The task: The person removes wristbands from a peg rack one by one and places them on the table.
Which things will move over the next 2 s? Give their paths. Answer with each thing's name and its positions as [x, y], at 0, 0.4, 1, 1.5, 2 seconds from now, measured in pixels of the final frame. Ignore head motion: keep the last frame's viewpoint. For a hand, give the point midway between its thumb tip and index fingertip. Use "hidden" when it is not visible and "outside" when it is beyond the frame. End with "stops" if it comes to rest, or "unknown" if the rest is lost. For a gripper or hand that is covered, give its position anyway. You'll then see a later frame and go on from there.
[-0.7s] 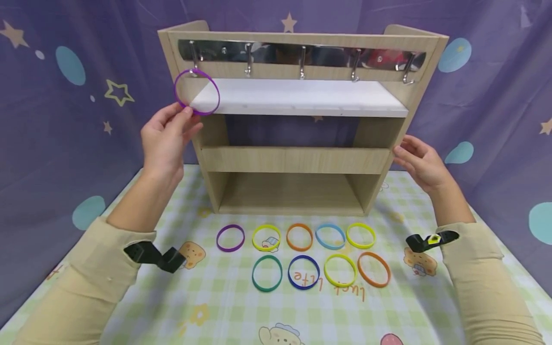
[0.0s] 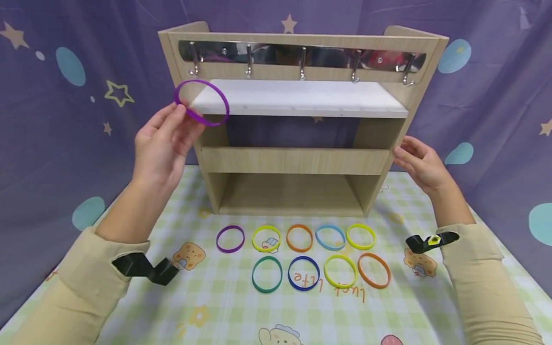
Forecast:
purple wristband: [202, 103] [222, 146] [233, 205] [229, 246] [227, 272]
left hand: [180, 105] [199, 141] [216, 194] [216, 232] [217, 257]

